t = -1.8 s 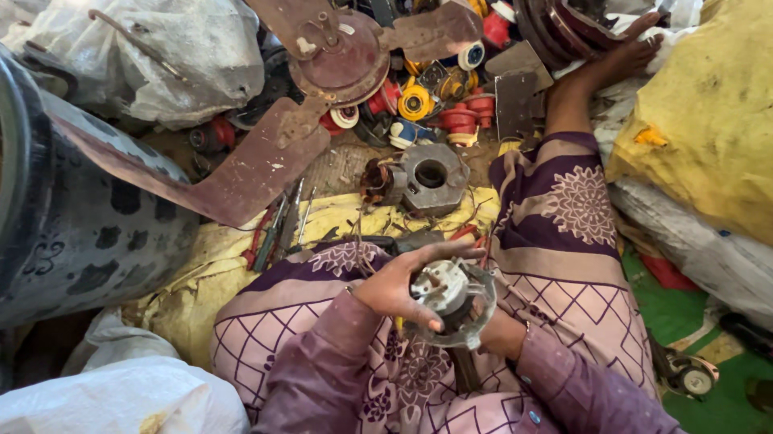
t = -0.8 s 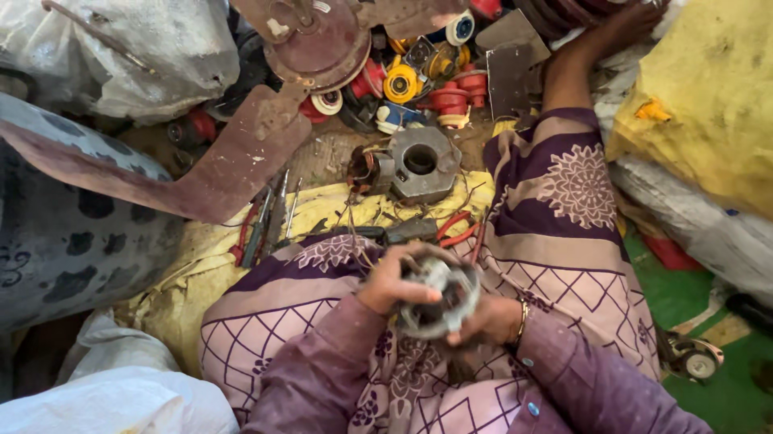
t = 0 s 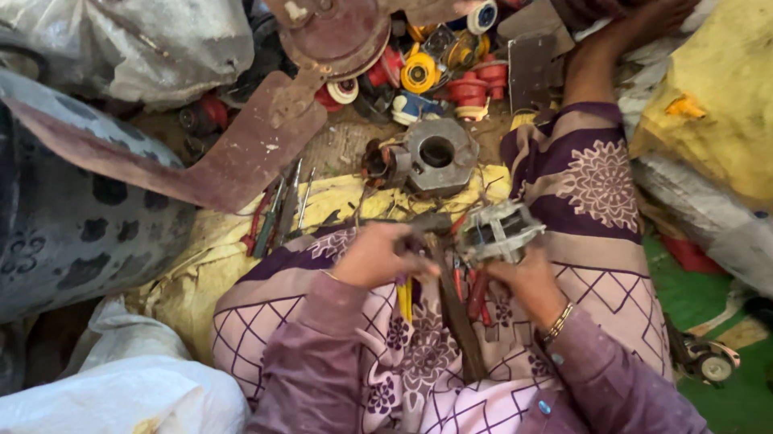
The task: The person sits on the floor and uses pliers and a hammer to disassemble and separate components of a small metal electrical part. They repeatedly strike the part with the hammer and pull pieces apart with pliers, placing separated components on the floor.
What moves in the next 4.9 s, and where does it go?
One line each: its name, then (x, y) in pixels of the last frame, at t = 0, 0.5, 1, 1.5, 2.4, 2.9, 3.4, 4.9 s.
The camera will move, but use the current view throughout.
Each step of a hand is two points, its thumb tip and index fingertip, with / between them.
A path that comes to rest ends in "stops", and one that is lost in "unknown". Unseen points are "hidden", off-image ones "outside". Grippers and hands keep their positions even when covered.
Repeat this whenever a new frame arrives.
small motor with silver metal housing: (500, 234) (498, 233) (472, 271) (442, 251) (442, 278) (431, 247) (469, 266) (468, 249)
left hand: (428, 269)/(425, 246) (340, 216)/(308, 190) (451, 291)/(472, 222) (434, 242)/(428, 214) (415, 283)/(437, 217) (422, 233)/(404, 201) (425, 299)/(465, 214) (452, 287)/(450, 215)
right hand: (484, 266)/(484, 253) (488, 259)/(485, 259) (500, 299)/(470, 311) (439, 295)/(451, 250) (471, 311)/(436, 294) (442, 280)/(456, 252) (502, 294)/(475, 312) (489, 282)/(463, 294)

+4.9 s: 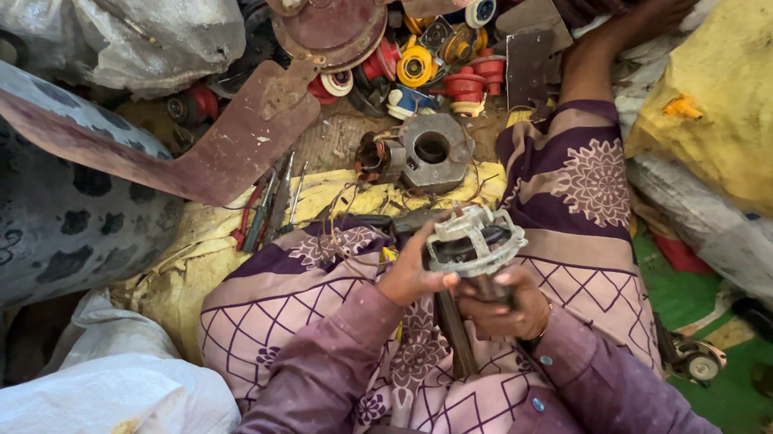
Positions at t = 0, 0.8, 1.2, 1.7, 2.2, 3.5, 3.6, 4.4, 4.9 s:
small motor with silver metal housing: (475, 247) (475, 268) (461, 262) (452, 261) (435, 242) (443, 243) (446, 248) (453, 271) (464, 272)
left hand: (458, 285)/(457, 212) (449, 281)/(476, 223) (436, 260)/(459, 222) (421, 259)/(451, 225) (414, 234)/(421, 209) (436, 227)/(439, 220) (440, 227)/(440, 218) (432, 273)/(448, 232) (458, 291)/(459, 215)
right hand: (495, 281)/(468, 292) (509, 292)/(471, 305) (480, 296)/(454, 299) (477, 319)/(442, 287) (437, 285)/(447, 249) (444, 281)/(466, 246) (444, 281)/(463, 242) (454, 316)/(433, 291) (459, 317)/(445, 273)

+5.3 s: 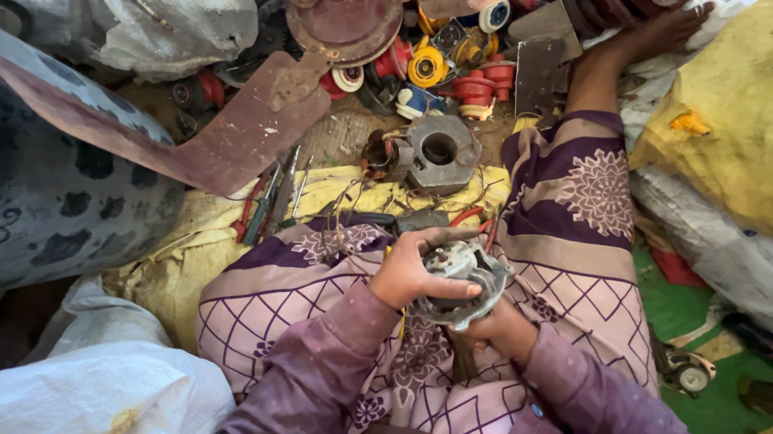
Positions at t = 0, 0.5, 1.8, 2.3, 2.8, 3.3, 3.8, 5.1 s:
small motor with silver metal housing: (461, 285) (453, 264) (479, 289) (477, 293) (468, 264) (462, 297) (472, 290) (469, 289)
left hand: (470, 293)/(475, 235) (463, 270)/(457, 223) (472, 333)/(493, 223) (481, 334)/(493, 257) (473, 273)/(453, 232) (450, 319)/(493, 229) (473, 319)/(494, 255) (479, 311)/(483, 255)
right hand: (454, 326)/(440, 280) (442, 304)/(451, 266) (477, 342)/(453, 290) (457, 339)/(446, 283) (459, 299)/(461, 271) (481, 342)/(447, 331) (490, 339)/(478, 354) (473, 338)/(449, 320)

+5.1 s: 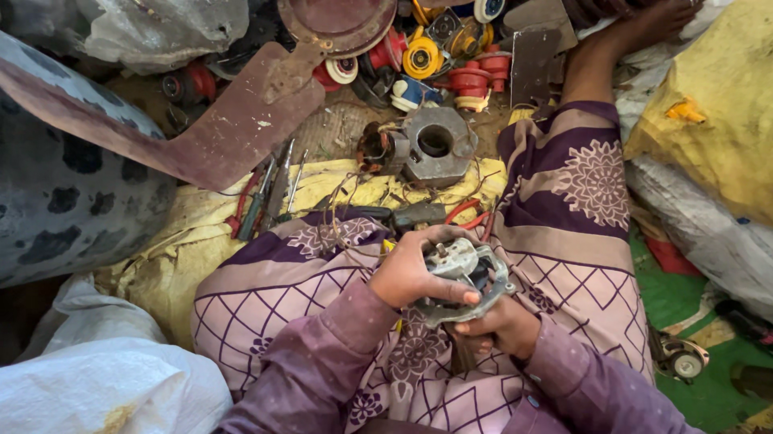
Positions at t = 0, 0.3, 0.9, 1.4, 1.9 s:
small motor with silver metal housing: (463, 280) (449, 246) (465, 290) (452, 257) (468, 294)
left hand: (472, 302)/(476, 246) (472, 256)/(442, 227) (465, 310)/(492, 238) (466, 244)/(449, 219) (445, 323)/(495, 228)
right hand: (467, 329)/(443, 311) (441, 287)/(451, 259) (473, 341)/(440, 313) (442, 293)/(451, 262) (499, 337)/(453, 316)

